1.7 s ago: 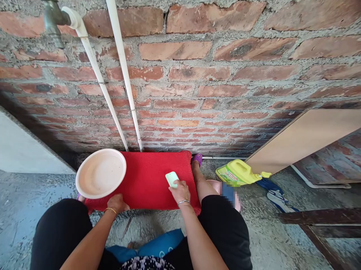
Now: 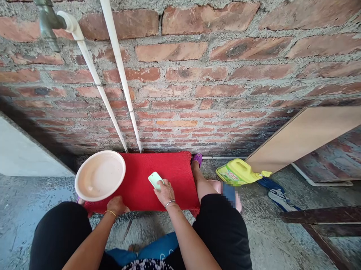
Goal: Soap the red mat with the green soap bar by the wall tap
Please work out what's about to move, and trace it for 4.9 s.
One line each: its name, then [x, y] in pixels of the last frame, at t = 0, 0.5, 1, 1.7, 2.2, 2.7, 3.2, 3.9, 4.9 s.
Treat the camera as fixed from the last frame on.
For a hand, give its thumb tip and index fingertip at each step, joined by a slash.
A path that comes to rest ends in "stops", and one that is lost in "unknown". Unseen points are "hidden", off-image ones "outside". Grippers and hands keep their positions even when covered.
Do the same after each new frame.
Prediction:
light green soap bar: [156, 181] [165, 178] [176, 176] [168, 176] [176, 177] [164, 177] [162, 178] [169, 178] [164, 176]
right hand: [156, 189]/[156, 184] [163, 185]/[165, 181] [172, 181]/[175, 179] [165, 183]/[167, 180] [172, 182]/[175, 180] [162, 185]/[163, 182] [161, 186]/[162, 182] [167, 186]/[169, 183] [162, 183]/[165, 180]

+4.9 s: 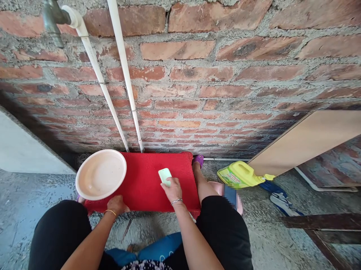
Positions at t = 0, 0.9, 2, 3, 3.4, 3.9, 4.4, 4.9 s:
light green soap bar: [165, 176] [156, 179] [162, 176] [177, 176] [175, 176] [154, 178] [160, 175] [180, 174]
right hand: [163, 184]/[166, 180] [157, 187]/[158, 180] [160, 184]/[163, 179] [173, 182]/[177, 180] [172, 183]/[175, 180] [154, 187]/[155, 182] [159, 185]/[161, 180] [174, 179]/[178, 179]

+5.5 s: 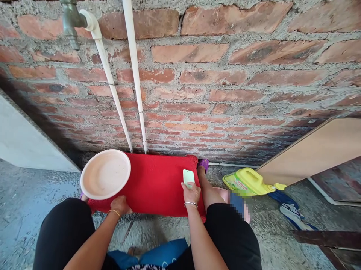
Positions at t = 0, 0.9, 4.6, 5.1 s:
light green soap bar: [188, 178] [150, 187] hidden hidden
right hand: [182, 182]/[185, 182] [151, 196]/[152, 192] [196, 167]/[197, 160] [199, 165]/[197, 160]

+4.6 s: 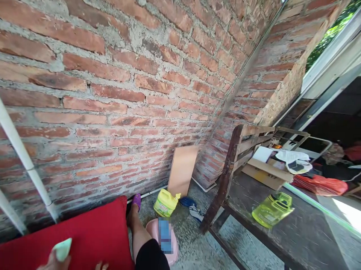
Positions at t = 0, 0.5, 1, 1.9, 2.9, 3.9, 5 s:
light green soap bar: hidden hidden [56, 237] hidden [95, 241] [82, 249] outside
right hand: [116, 209]/[118, 199] [118, 204]/[118, 199] outside outside unknown

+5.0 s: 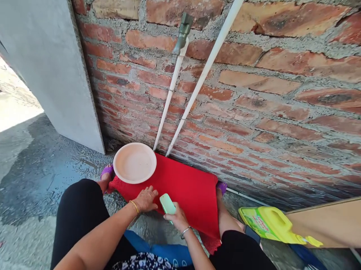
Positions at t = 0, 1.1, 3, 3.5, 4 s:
light green soap bar: [168, 205] [160, 195] [207, 212] [197, 203] [164, 198]
left hand: [156, 208]/[156, 197] [144, 198]/[138, 189] [143, 198]/[139, 187] unknown
right hand: [165, 216]/[167, 207] [158, 203]/[165, 191] [193, 208]/[197, 206] [179, 203]/[184, 199] [165, 208]/[165, 198]

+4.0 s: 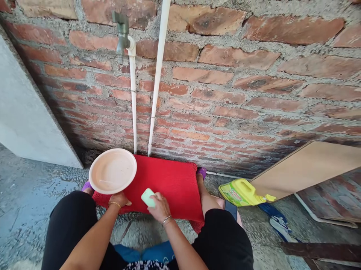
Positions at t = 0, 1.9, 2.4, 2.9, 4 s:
light green soap bar: [149, 198] [148, 203] [161, 193] [185, 193] [167, 190]
right hand: [151, 208]/[150, 198] [150, 211]/[149, 199] [160, 199]/[163, 195] [178, 192]/[182, 193] [163, 197]/[166, 192]

